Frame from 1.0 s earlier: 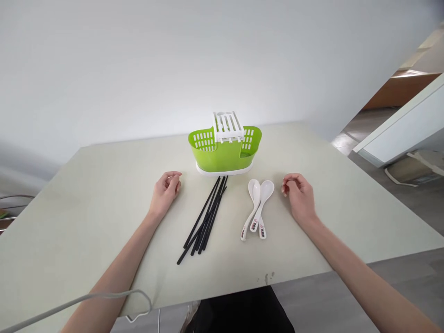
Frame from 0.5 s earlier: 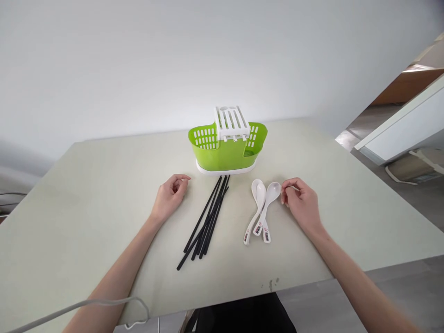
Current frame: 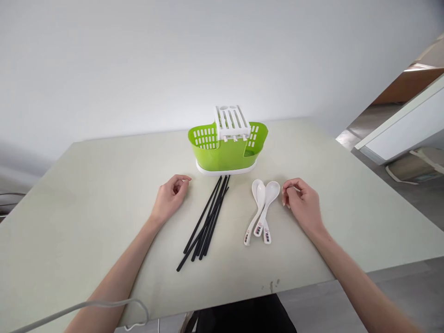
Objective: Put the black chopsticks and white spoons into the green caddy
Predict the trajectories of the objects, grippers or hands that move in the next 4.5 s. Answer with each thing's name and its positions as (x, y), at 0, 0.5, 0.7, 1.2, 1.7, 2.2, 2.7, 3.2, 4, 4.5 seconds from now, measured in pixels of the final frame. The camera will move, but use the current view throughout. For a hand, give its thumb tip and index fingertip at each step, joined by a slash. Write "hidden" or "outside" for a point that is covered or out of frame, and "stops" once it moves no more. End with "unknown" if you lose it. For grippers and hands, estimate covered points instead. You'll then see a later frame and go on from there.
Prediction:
left hand: (189, 182)/(191, 182) (189, 182)/(191, 183) (190, 182)/(192, 183) (191, 183)/(192, 184) (193, 186)/(194, 186) (209, 204)/(193, 208) (213, 220)/(197, 217) (213, 220)/(199, 216) (205, 211)/(201, 215) (205, 211)/(201, 214)

